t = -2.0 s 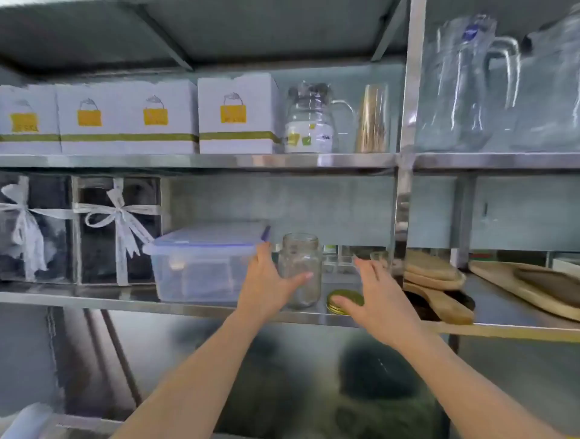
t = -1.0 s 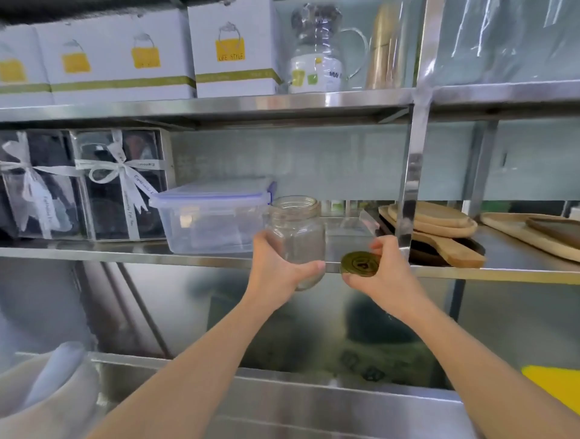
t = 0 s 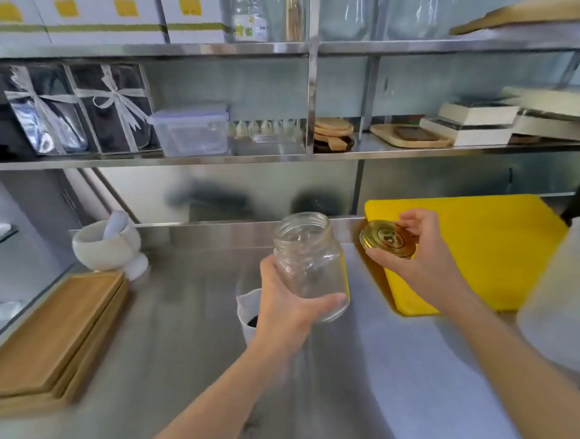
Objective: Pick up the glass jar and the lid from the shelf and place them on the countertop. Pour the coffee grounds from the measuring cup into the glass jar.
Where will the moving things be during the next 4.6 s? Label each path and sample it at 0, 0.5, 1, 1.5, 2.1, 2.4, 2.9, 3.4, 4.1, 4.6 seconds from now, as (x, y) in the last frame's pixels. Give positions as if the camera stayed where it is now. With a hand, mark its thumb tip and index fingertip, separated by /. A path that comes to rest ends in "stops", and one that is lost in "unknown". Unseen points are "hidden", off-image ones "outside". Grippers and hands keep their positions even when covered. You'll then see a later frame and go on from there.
clear glass jar with handle: (311, 267) (343, 393) (330, 399) (325, 395) stops
gold metal jar lid: (388, 240) (402, 382) (389, 403) stops
small translucent plastic measuring cup: (250, 316) (250, 316) (250, 316) (250, 316) (265, 321) (267, 316) (310, 270) (361, 300) (371, 341) (339, 343)
left hand: (346, 305)/(300, 257) outside/(333, 377) (359, 435)/(316, 376) (264, 374)/(249, 350) (244, 301)/(254, 300) (249, 300)/(258, 296) (287, 254)/(297, 245) (307, 324)/(308, 335) (277, 361)/(263, 389) (250, 367)/(238, 398)
right hand: (365, 253)/(397, 216) (379, 396)/(404, 361) (371, 422)/(387, 386) (345, 349)/(350, 335) (286, 326)/(290, 333) (290, 312)/(291, 323) (346, 249)/(334, 257) (400, 278)/(400, 299) (409, 319)/(398, 316) (357, 307)/(350, 311)

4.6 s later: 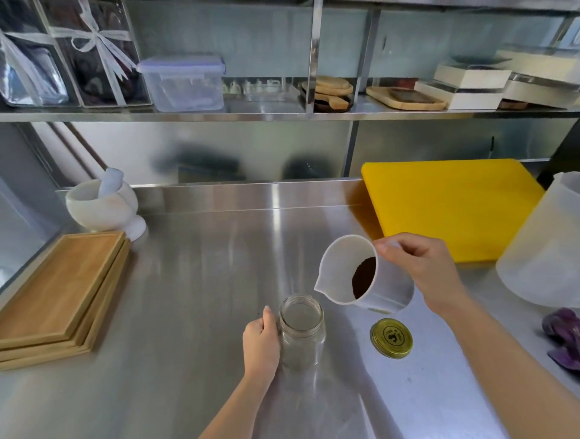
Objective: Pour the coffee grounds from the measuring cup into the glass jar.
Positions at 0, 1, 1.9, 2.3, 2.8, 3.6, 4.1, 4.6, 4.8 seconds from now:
small translucent plastic measuring cup: (364, 275) (332, 278) (316, 282) (313, 283) (310, 282) (305, 278) (306, 273) (309, 272) (308, 267)
right hand: (377, 246)/(373, 248) (323, 255)/(328, 253) (306, 268)/(314, 262) (306, 270)/(313, 264) (304, 275)/(312, 268) (301, 277)/(308, 268) (303, 277)/(309, 267) (305, 274)/(310, 266) (306, 272)/(310, 261)

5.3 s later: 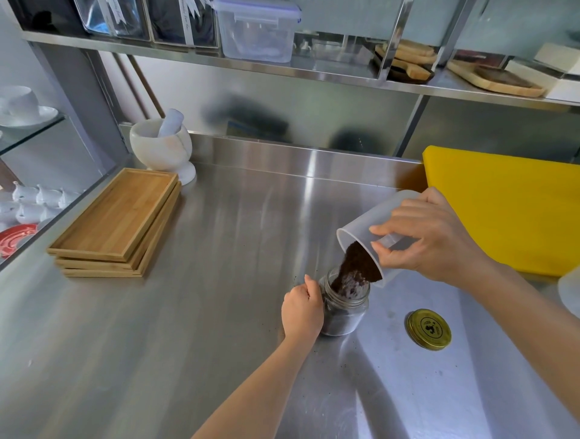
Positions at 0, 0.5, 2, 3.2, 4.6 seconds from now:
small translucent plastic measuring cup: (381, 237) (380, 238) (380, 238) (374, 236) (365, 242)
right hand: (371, 241)/(377, 232) (372, 241)/(377, 233) (372, 245)/(375, 236) (363, 247)/(367, 239) (356, 264)/(359, 259)

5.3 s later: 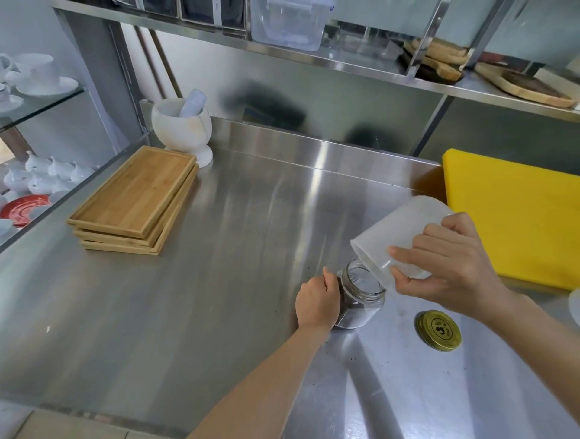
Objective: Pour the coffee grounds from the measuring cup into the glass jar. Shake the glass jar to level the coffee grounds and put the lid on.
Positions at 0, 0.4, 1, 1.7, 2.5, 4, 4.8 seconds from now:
clear glass jar with handle: (360, 296) (360, 294) (359, 295) (356, 296) (355, 299) (376, 286) (346, 286)
small translucent plastic measuring cup: (401, 241) (438, 251) (410, 267) stops
left hand: (323, 268)/(326, 299) (323, 267)/(328, 298) (321, 268)/(326, 297) (322, 268)/(328, 302) (329, 263)/(322, 286) (346, 242)/(343, 269) (306, 272)/(310, 280)
right hand: (394, 253)/(399, 248) (474, 233)/(465, 231) (444, 270)/(438, 259) (369, 308)/(378, 264) (345, 326)/(360, 273) (355, 318)/(377, 262) (340, 329)/(353, 256)

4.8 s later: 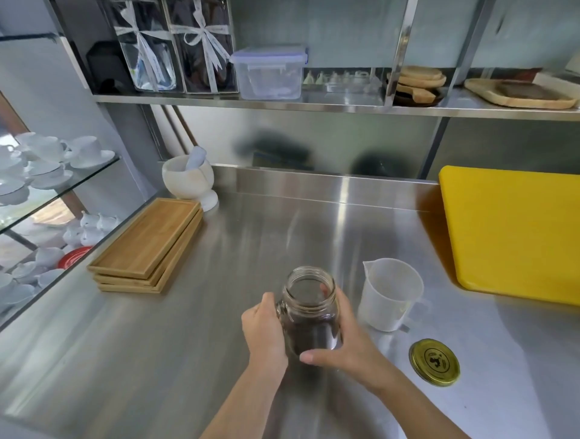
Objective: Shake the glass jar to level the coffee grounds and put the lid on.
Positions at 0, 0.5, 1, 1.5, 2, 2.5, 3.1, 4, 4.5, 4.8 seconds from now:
clear glass jar with handle: (310, 314) (322, 329) (325, 338) (337, 346) (352, 363) (349, 363) (350, 363) (348, 366) stops
gold metal jar lid: (435, 362) (435, 362) (435, 362) (435, 362) (435, 362) (435, 362) (429, 359) (371, 334) (357, 340) (353, 343)
left hand: (274, 302)/(275, 310) (200, 279)/(208, 264) (300, 297)/(307, 288) (310, 306)/(297, 337) (326, 331)/(316, 352) (322, 327)/(306, 349) (320, 326)/(304, 351) (321, 326)/(308, 355) (321, 325)/(311, 358) (321, 326)/(314, 363)
right hand: (298, 359)/(315, 284) (302, 371)/(325, 303) (300, 377)/(327, 309) (310, 385)/(337, 318) (330, 393)/(353, 328) (383, 381)/(381, 345) (411, 363)/(434, 337) (350, 351)/(364, 310) (341, 366)/(337, 313) (341, 368)/(332, 315)

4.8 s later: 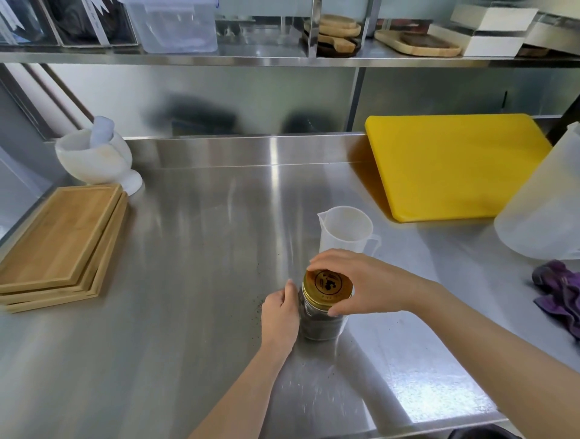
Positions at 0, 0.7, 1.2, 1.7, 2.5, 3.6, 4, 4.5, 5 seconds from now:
clear glass jar with handle: (324, 310) (323, 311) (324, 310) (324, 311) (326, 312) (327, 317) (324, 319) (327, 327) (324, 322)
gold metal jar lid: (327, 285) (326, 285) (327, 288) (322, 286) (325, 289) (327, 294) (324, 297) (326, 303) (325, 304)
left hand: (291, 281)/(293, 315) (291, 280)/(293, 314) (292, 278)/(293, 315) (291, 280)/(296, 316) (296, 278)/(294, 314) (302, 282)/(295, 314) (299, 296)/(293, 316) (297, 295)/(299, 318) (294, 295)/(301, 320)
right hand: (321, 310)/(303, 266) (308, 309)/(311, 266) (335, 320)/(294, 274) (302, 306)/(311, 268) (333, 312)/(294, 281) (321, 323)/(313, 282) (310, 326)/(313, 285) (312, 324)/(314, 294) (309, 325)/(313, 294)

